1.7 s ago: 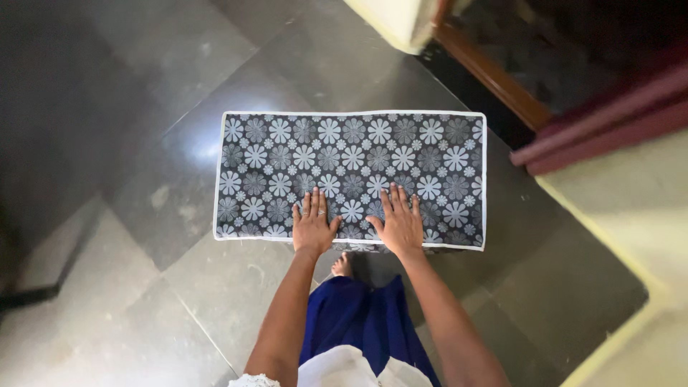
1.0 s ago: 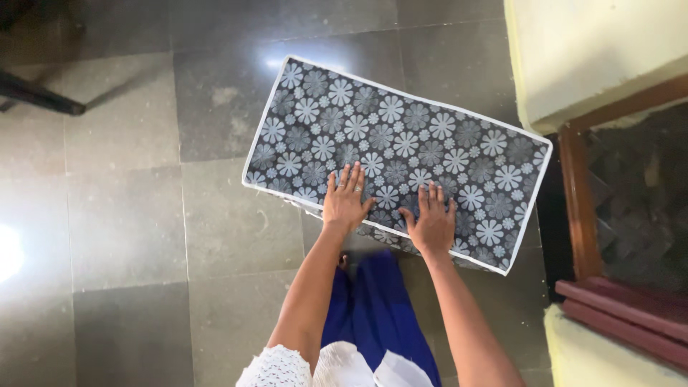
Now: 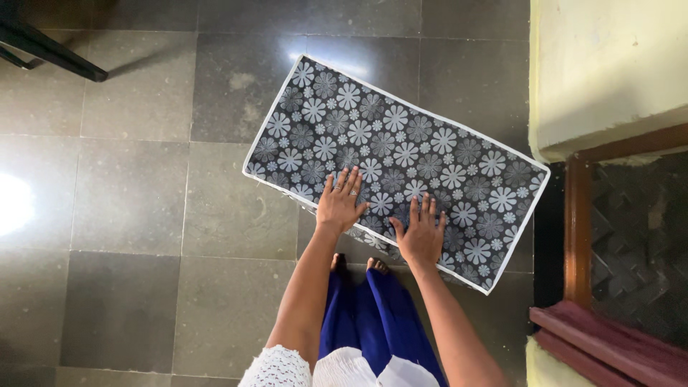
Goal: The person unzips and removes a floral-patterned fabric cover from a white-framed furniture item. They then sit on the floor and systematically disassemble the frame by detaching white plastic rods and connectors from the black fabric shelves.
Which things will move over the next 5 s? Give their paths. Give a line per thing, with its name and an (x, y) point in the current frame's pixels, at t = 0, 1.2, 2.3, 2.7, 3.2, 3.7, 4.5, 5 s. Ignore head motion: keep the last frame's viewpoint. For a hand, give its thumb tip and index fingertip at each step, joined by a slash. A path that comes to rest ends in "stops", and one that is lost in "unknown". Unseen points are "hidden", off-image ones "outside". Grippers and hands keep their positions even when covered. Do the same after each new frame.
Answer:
grey floral fabric cover: (394, 172) (365, 162) (370, 169) (439, 164) (469, 172) (515, 183) (543, 201) (539, 287)
left hand: (369, 203)/(360, 173) (282, 153)/(270, 160) (279, 148)/(275, 145) (334, 132)/(327, 124) (348, 117)/(342, 113) (346, 159)/(342, 136) (348, 193)/(346, 165) (362, 184)/(367, 162)
right hand: (391, 217)/(417, 196) (380, 249)/(386, 210) (400, 239)/(404, 200) (439, 241)/(452, 204) (439, 250)/(459, 214) (451, 237)/(467, 203) (465, 255)/(484, 220) (487, 333)/(511, 328)

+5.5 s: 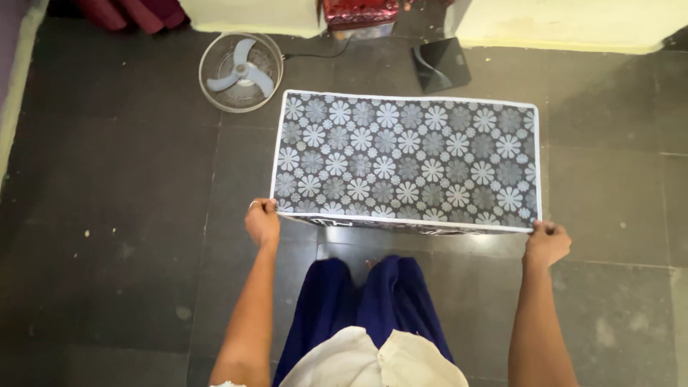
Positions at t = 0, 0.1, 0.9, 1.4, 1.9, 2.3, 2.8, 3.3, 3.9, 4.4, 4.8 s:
grey floral fabric cover: (409, 161) (413, 165) (437, 170) (437, 170) (437, 170) (437, 170) (437, 170) (437, 170) (364, 126) (344, 135) (344, 126)
left hand: (272, 199)/(269, 203) (276, 200)/(273, 203) (325, 357)/(315, 350) outside (335, 351)/(319, 347) (339, 302)/(344, 323) (360, 213)/(351, 219) (386, 210)/(377, 206) (381, 194)/(380, 191) (380, 204)/(384, 207) (381, 209)/(385, 212)
right hand: (537, 220)/(539, 223) (540, 224)/(543, 225) (407, 360)/(404, 362) outside (409, 383)/(412, 352) (393, 312)/(407, 299) (393, 235)/(393, 236) (390, 217)/(389, 214) (396, 225)/(394, 224) (392, 215)/(391, 211) (388, 215)/(388, 211)

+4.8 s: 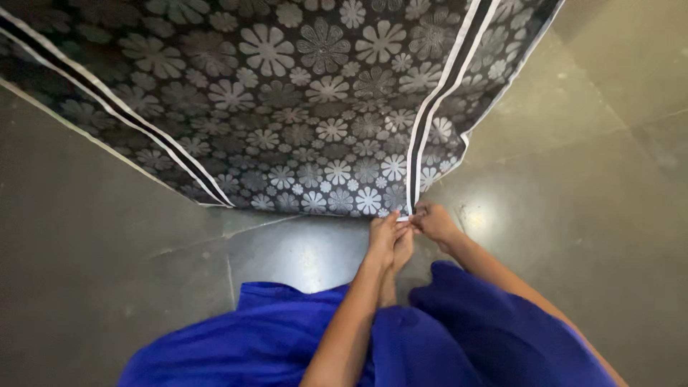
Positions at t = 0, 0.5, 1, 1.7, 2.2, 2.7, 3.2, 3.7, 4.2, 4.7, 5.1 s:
grey floral fabric cover: (296, 102) (296, 70) (309, 77) (291, 68) (296, 69) (374, 51) (368, 49) (369, 59) (376, 65) (369, 77) (358, 79)
left hand: (397, 212)/(403, 213) (401, 226)/(399, 224) (389, 221)/(392, 220) (443, 149)/(410, 127) (412, 148)/(392, 136) (160, 141)/(119, 133) (241, 147)/(219, 135) (312, 219)/(306, 210) (316, 213)/(309, 202) (314, 219)/(304, 206) (315, 211)/(311, 210)
right hand: (410, 216)/(407, 211) (407, 231)/(404, 236) (417, 166)/(412, 173) (464, 94)/(457, 105) outside (521, 43)/(526, 45) (383, 188)/(382, 189) (315, 201)/(316, 186) (320, 195)/(318, 192) (316, 193)/(315, 187) (325, 215)/(326, 215)

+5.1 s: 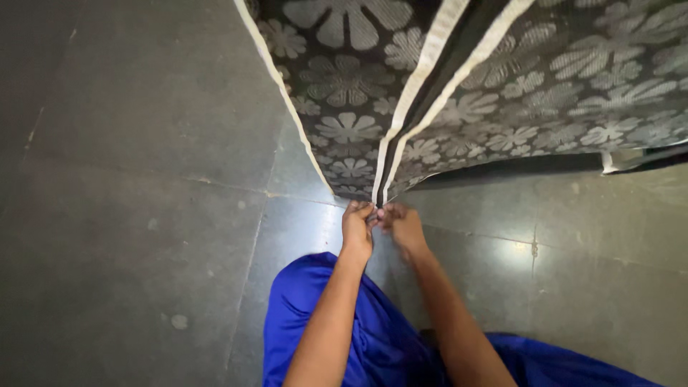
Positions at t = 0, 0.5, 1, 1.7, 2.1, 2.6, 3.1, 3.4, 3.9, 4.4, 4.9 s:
grey floral fabric cover: (462, 86) (466, 86) (504, 60) (536, 60) (574, 42) (561, 44) (454, 72) (497, 66) (496, 87) (468, 96) (476, 100)
left hand: (371, 205)/(368, 203) (365, 205)/(368, 210) (389, 204)/(355, 181) (418, 175)/(402, 181) (378, 56)/(321, 24) outside (275, 152)/(252, 133) (297, 188)/(282, 145) (304, 180)/(303, 177) (305, 194)/(287, 188) (298, 174)/(291, 169)
right hand: (379, 212)/(380, 211) (381, 192)/(378, 191) (389, 186)/(384, 185) outside outside outside outside (560, 198)/(562, 188) (639, 199)/(648, 199) (662, 183)/(674, 180) outside

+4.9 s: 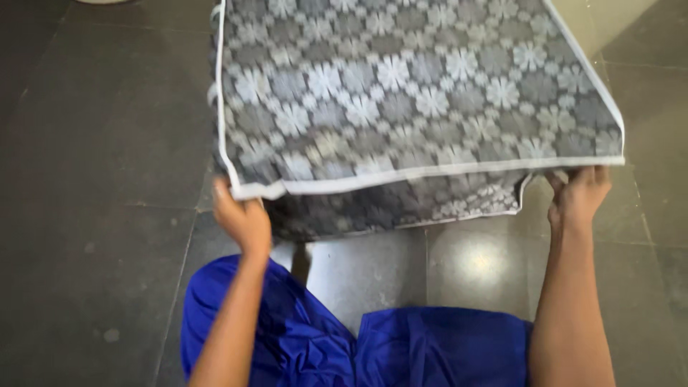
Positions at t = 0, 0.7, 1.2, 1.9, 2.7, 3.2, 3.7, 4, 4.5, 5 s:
grey floral fabric cover: (403, 108) (395, 139) (370, 158) (239, 216) (274, 168) (258, 204) (232, 243) (207, 258) (218, 223) (202, 223)
white-framed rack with black fabric shelves: hidden (470, 36) (470, 36) (470, 36) (470, 36) (470, 36) (373, 80) (404, 75) (441, 68) (441, 68)
left hand: (245, 184)/(237, 179) (406, 263)/(381, 229) (268, 193)/(266, 173) (54, 280)/(16, 239) (317, 266)/(307, 254) (358, 255)/(345, 206) (294, 240)/(247, 207) (259, 261)/(208, 233) (313, 323)/(300, 234) (306, 278)/(267, 229)
right hand: (592, 153)/(589, 139) (400, 260)/(391, 246) (430, 246)/(487, 214) (373, 233)/(393, 190) (407, 190)/(408, 153) (351, 329)/(350, 323) (426, 128)/(431, 109) unknown

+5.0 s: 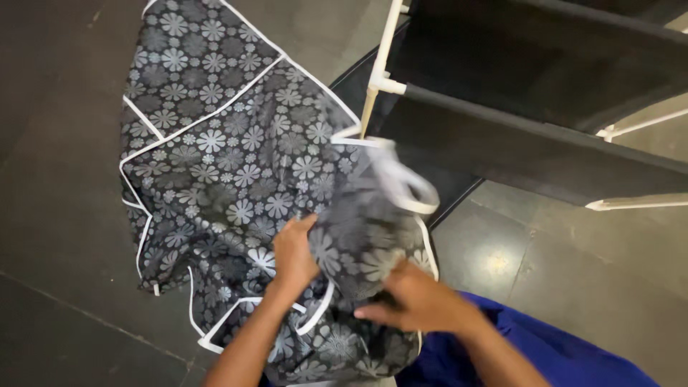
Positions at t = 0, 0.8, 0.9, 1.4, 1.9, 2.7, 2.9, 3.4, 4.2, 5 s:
grey floral fabric cover: (269, 199) (214, 192) (217, 190) (297, 189) (112, 203) (95, 199) stops
white-framed rack with black fabric shelves: (532, 102) (503, 111) (505, 107) (561, 115) (478, 147) (458, 158) (470, 182) (479, 183) (466, 185) (470, 183)
left hand: (344, 273)/(318, 218) (321, 222)/(287, 191) (386, 267)/(359, 227) (306, 253)/(304, 251) (50, 165)/(2, 168) (362, 212)/(366, 186) (370, 238)/(373, 207) (378, 238)/(379, 219) (353, 211)/(364, 213) (329, 184)/(343, 186)
right hand: (374, 302)/(369, 261) (497, 144)/(509, 132) (499, 144)/(506, 135) (569, 109)/(572, 96) (528, 187)/(529, 180) (455, 218)/(471, 209) (394, 253)/(395, 231) (381, 247)/(388, 235) (413, 250)/(400, 232) (368, 273)/(370, 260)

